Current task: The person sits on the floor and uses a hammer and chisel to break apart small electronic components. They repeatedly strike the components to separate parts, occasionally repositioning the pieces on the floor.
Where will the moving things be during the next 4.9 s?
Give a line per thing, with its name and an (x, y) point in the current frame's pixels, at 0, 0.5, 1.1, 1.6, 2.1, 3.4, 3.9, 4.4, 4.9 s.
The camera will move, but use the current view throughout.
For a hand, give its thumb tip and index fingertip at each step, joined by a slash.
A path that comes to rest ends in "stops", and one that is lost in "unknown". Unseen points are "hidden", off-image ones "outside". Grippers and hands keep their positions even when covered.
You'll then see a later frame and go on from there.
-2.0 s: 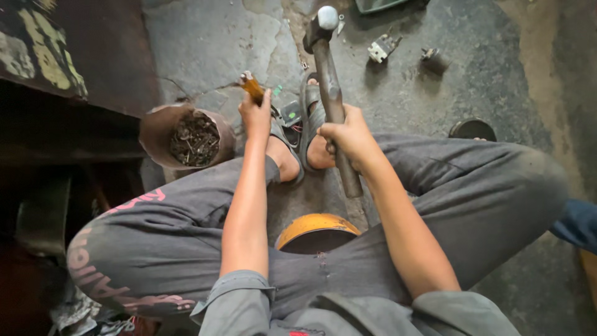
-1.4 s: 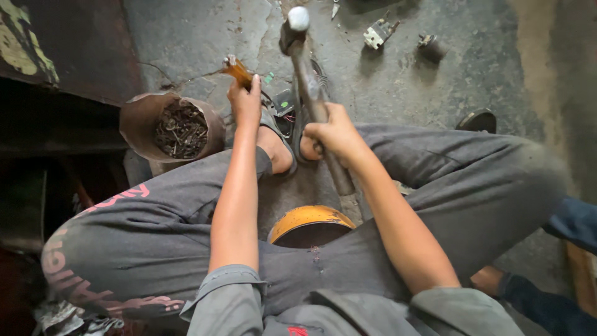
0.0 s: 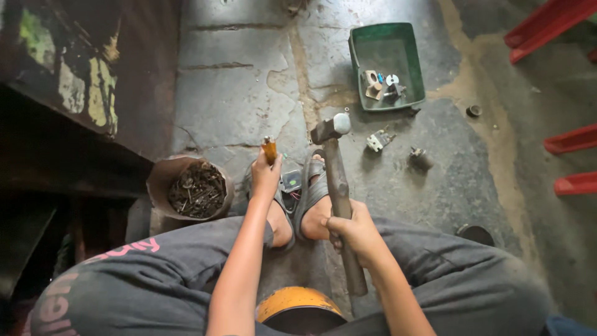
hammer with wooden handle: (340, 190) (339, 197) (336, 193) (333, 191) (316, 198) (317, 166) (313, 194) (314, 193) (329, 212)
orange-handled chisel: (271, 156) (277, 157) (281, 156) (284, 156) (279, 155) (279, 162) (284, 164) (277, 168) (267, 164)
left hand: (280, 153)/(271, 149) (287, 157)/(282, 156) (289, 159)/(283, 155) (293, 157)/(286, 147) (287, 156)/(282, 148) (290, 162)/(286, 156) (290, 162)/(285, 153) (290, 165)/(286, 161) (278, 160)/(272, 158)
right hand: (325, 220)/(333, 218) (325, 227)/(333, 224) (324, 224)/(332, 220) (319, 219)/(328, 215) (305, 222)/(306, 222) (306, 221)/(308, 217) (301, 224)/(307, 220) (305, 223)/(311, 215) (312, 247)/(320, 238)

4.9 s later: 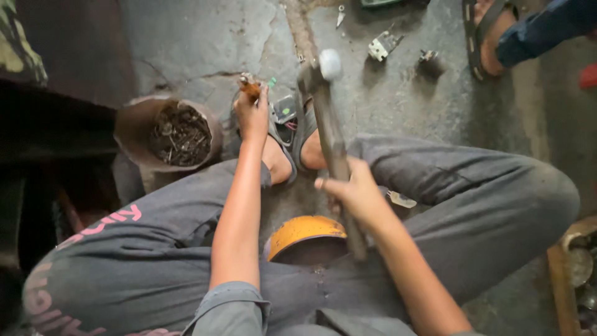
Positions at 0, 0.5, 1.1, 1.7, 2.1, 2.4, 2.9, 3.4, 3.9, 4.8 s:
hammer with wooden handle: (332, 140) (330, 143) (323, 122) (326, 117) (348, 138) (341, 144) (334, 136) (336, 127) (328, 130) (340, 123)
orange-handled chisel: (253, 93) (241, 83) (266, 74) (267, 83) (266, 78) (266, 77) (251, 78) (236, 86) (237, 87) (247, 91)
left hand: (265, 87)/(257, 86) (255, 78)/(248, 78) (276, 78)/(266, 69) (279, 84)/(271, 79) (278, 79)/(268, 71) (277, 78)/(268, 71) (265, 72)/(253, 70) (252, 79)/(247, 83) (251, 80)/(246, 84) (239, 76)/(233, 82)
right hand: (318, 181)/(325, 170) (315, 176)/(324, 162) (310, 165)/(320, 158) (309, 173)/(318, 162) (332, 160)/(335, 152) (324, 161)/(332, 161) (320, 162)/(326, 160) (322, 152)/(329, 152) (316, 160)/(324, 156) (327, 145)/(331, 148)

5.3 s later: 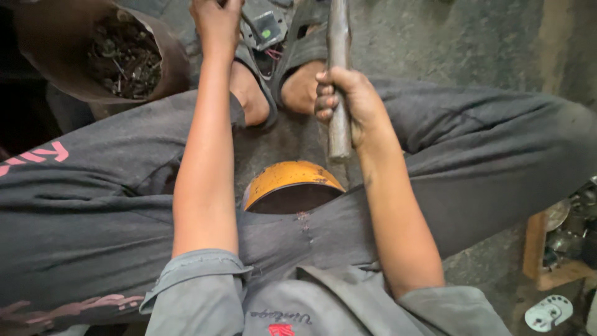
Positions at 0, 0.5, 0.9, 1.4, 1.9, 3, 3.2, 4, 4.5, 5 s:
hammer with wooden handle: (340, 47) (336, 49) (330, 50) (320, 33) (303, 63) (348, 46) (325, 48) (326, 59) stops
orange-handled chisel: (241, 14) (239, 7) (246, 2) outside outside (252, 0) (233, 4) (247, 1) (245, 13) (250, 11)
left hand: outside outside (259, 6)/outside (267, 11)/(256, 2) (265, 7)/outside (268, 12)/outside (249, 10)/outside (262, 7)/outside (260, 10)/(244, 11) (263, 11)/(245, 3)
right hand: (324, 74)/(327, 79) (322, 74)/(321, 78) (309, 81)/(319, 89) (311, 90)/(322, 72) (294, 119)/(300, 92) (324, 75)/(333, 74) (310, 90)/(318, 86) (308, 93)/(315, 88) stops

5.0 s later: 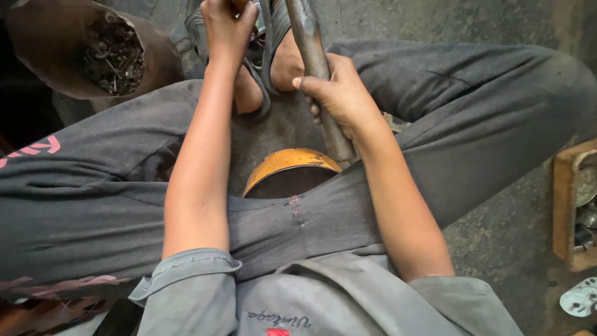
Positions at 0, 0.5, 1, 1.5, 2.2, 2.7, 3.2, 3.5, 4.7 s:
hammer with wooden handle: (312, 45) (305, 46) (305, 7) (322, 29) (318, 29) (308, 31) (306, 32) (305, 33) (316, 33)
orange-handled chisel: (239, 6) outside outside outside outside outside outside outside outside
left hand: (251, 5)/outside (257, 3)/outside outside outside outside outside outside outside outside
right hand: (295, 82)/(305, 75) (293, 84)/(301, 81) (308, 68)/(328, 53) (296, 74)/(313, 77) (299, 79)/(310, 72) (295, 83)/(303, 75) (294, 84)/(303, 77) (295, 85)/(302, 76) (300, 81)/(306, 70)

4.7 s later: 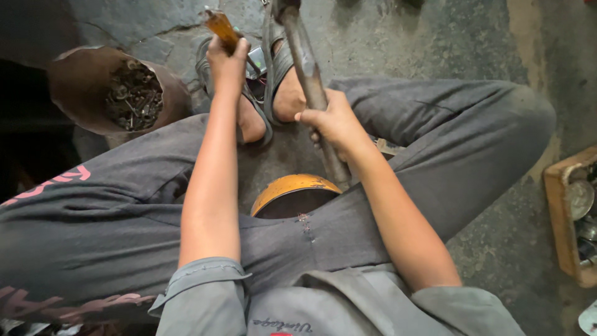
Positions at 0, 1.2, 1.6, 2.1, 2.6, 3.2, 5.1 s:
hammer with wooden handle: (310, 75) (110, 224) (167, 154) (218, 124) (225, 125) hidden (328, 152)
orange-handled chisel: (228, 37) hidden (192, 75) (242, 69) (235, 70) (242, 59) (279, 52)
black finned electronic module with green sticker: (255, 63) hidden hidden (254, 79) (253, 82) (266, 79) (398, 39)
beige electronic module with wires: (386, 147) (386, 147) hidden hidden hidden hidden (256, 54)
left hand: (244, 35)/(238, 33) (198, 108)/(197, 111) (209, 76)/(204, 77) (242, 83)/(230, 65) (240, 90)/(235, 71) (243, 78)/(237, 63) (278, 66)/(281, 54)
right hand: (297, 115)/(302, 105) (95, 161)/(94, 182) (137, 169)/(139, 176) (212, 174)/(213, 166) (225, 174)/(226, 168) (235, 267)/(220, 243) (339, 250)/(336, 224)

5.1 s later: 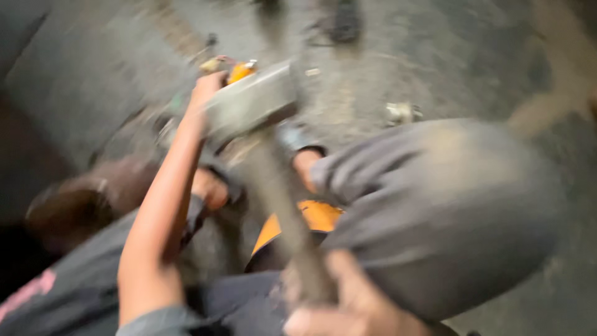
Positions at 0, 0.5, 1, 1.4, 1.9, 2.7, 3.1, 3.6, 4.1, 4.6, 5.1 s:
hammer with wooden handle: (280, 191) (310, 163) (269, 130) (249, 155) (251, 160) (258, 157) (211, 150) (248, 115) (170, 140) (227, 137) (221, 147)
orange-handled chisel: (233, 77) (219, 105) (160, 66) (158, 119) (172, 123) (177, 118) (192, 112) (187, 111) (187, 114) (178, 115) (180, 111)
beige electronic module with wires: (213, 89) (238, 119) (209, 131) stops
left hand: (237, 91)/(236, 77) (231, 107)/(224, 90) (172, 64)/(152, 62) (173, 111)/(160, 112) (183, 117)/(172, 119) (191, 114)/(177, 116) (200, 110)/(186, 106) (199, 109)/(184, 105) (197, 113)/(182, 108) (191, 112)/(179, 113) (190, 108)/(177, 106)
right hand: (311, 302)/(310, 266) (303, 216)/(315, 207) (261, 169)/(272, 159) (253, 197)/(266, 186) (254, 203)/(267, 196) (258, 203)/(272, 194) (209, 213)/(212, 190) (248, 169)/(262, 160) (187, 222)/(186, 209) (235, 191)/(251, 180) (232, 194)/(238, 177)

